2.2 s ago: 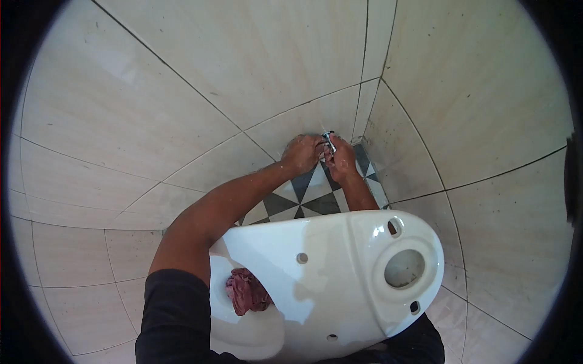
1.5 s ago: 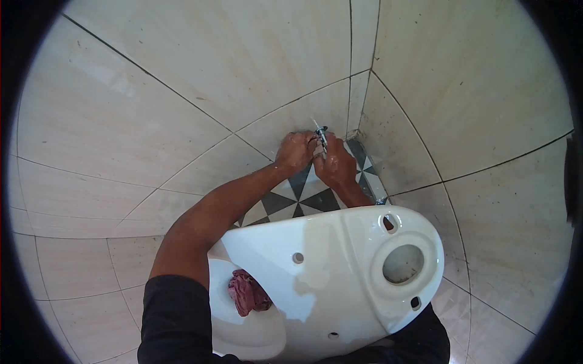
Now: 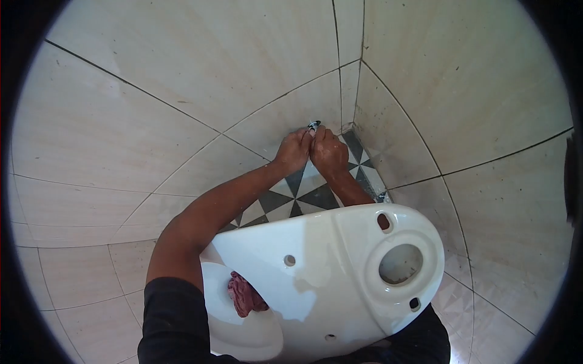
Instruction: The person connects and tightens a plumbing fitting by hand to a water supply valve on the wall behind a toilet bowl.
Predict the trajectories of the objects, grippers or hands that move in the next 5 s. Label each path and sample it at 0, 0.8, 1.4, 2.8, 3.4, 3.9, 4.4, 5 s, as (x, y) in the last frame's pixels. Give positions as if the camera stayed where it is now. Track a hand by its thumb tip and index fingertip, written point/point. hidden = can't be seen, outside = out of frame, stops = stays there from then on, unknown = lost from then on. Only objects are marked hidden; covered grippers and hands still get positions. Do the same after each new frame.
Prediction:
right hand: (313, 139)/(321, 133) (312, 136)/(319, 135) (315, 128)/(318, 138) (322, 126)/(314, 137) (316, 140)/(323, 131) (312, 138)/(322, 136) (313, 130)/(321, 139) (321, 125)/(311, 142)

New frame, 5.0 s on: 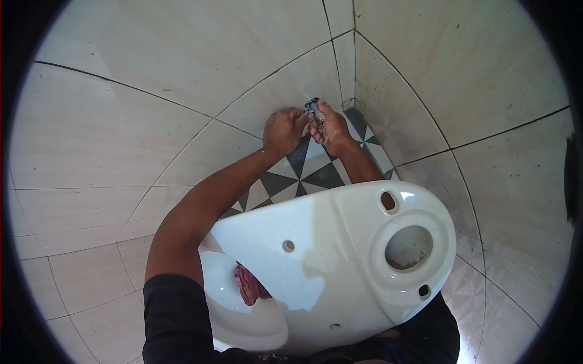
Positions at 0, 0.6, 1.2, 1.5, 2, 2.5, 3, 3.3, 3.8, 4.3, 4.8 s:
left hand: (308, 115)/(304, 118) (308, 114)/(303, 121) (303, 118)/(303, 122) (307, 111)/(315, 120) (313, 106)/(310, 116) (310, 111)/(305, 121) (310, 118)/(311, 128) (315, 118)/(319, 122) (312, 114)/(315, 122) (311, 111)/(311, 124) (309, 113)/(305, 124)
right hand: (320, 102)/(311, 120) (312, 120)/(323, 106) (312, 117)/(322, 112) (311, 116)/(322, 112) (330, 104)/(319, 116) (314, 102)/(309, 112) (313, 111)/(326, 112) (314, 108)/(326, 111) (318, 102)/(317, 112) (321, 110)/(324, 113) (317, 116)/(323, 114)

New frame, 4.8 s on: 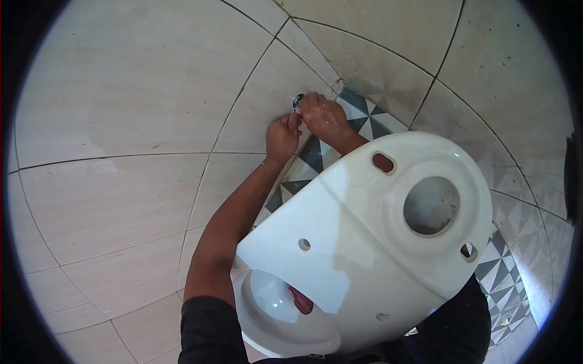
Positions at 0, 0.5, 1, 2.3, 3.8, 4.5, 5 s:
chrome angle valve: (299, 104) (302, 103) (298, 104) (320, 123) (320, 124) (305, 138) (303, 142)
left hand: (297, 110)/(301, 122) (302, 109)/(308, 122) (301, 148)/(307, 137) (299, 181)/(303, 166) (287, 148)/(280, 132) (293, 147)/(295, 131) (293, 149)/(296, 133)
right hand: (307, 110)/(312, 106) (296, 109)/(312, 111) (299, 109)/(304, 104) (314, 111)/(308, 117) (311, 128)/(316, 116) (303, 145)/(305, 130) (302, 147)/(306, 125)

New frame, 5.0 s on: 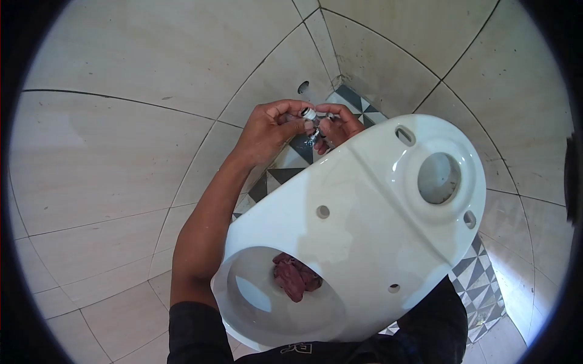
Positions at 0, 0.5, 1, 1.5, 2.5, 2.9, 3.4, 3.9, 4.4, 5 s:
chrome angle valve: (316, 120) (311, 104) (308, 94) stops
left hand: (308, 125)/(310, 111) (307, 143)/(294, 124) (317, 151)/(308, 132) (316, 150)/(307, 131) (309, 129)/(292, 100) (305, 136)/(296, 118) (309, 114)/(310, 101) (307, 111)/(310, 100) (302, 101)/(308, 103) (304, 94)/(310, 106)
right hand: (317, 124)/(318, 107) (309, 113)/(313, 96) (305, 99)/(309, 88) (304, 98)/(308, 88) (300, 91)/(304, 86) (300, 90)/(304, 85) (301, 89)/(305, 85) (301, 95)/(305, 87) (303, 86)/(306, 87) (309, 82)/(307, 90)

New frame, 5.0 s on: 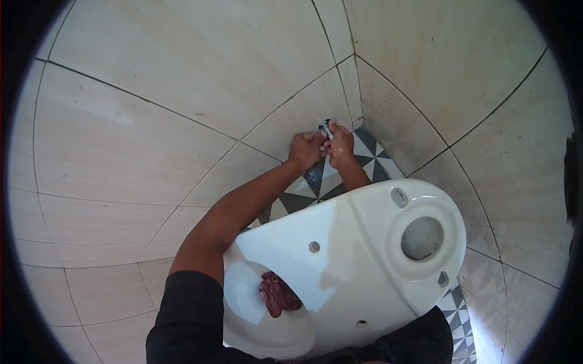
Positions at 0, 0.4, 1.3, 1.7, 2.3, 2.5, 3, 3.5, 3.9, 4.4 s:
right hand: (331, 121)/(328, 128) (329, 120)/(326, 128) (328, 143)/(335, 128) (326, 135)/(332, 133) (325, 133)/(334, 134) (325, 131)/(334, 136) (327, 125)/(325, 136) (328, 122)/(335, 128) stops

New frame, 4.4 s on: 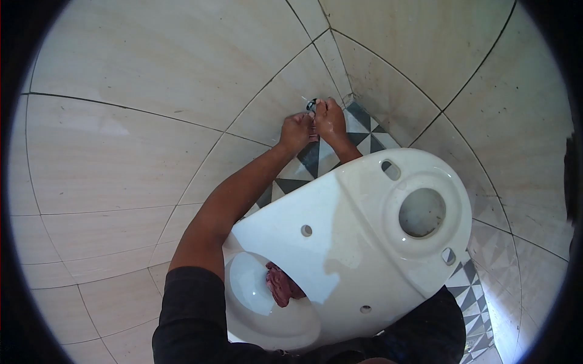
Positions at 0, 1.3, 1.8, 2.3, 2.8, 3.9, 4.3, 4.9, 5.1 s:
right hand: (318, 100)/(322, 106) (324, 106)/(325, 109) (317, 117)/(320, 109) (317, 117)/(320, 109) (316, 114)/(320, 112) (315, 104)/(313, 115) (316, 103)/(321, 113) (320, 101)/(315, 112) (322, 101)/(318, 112)

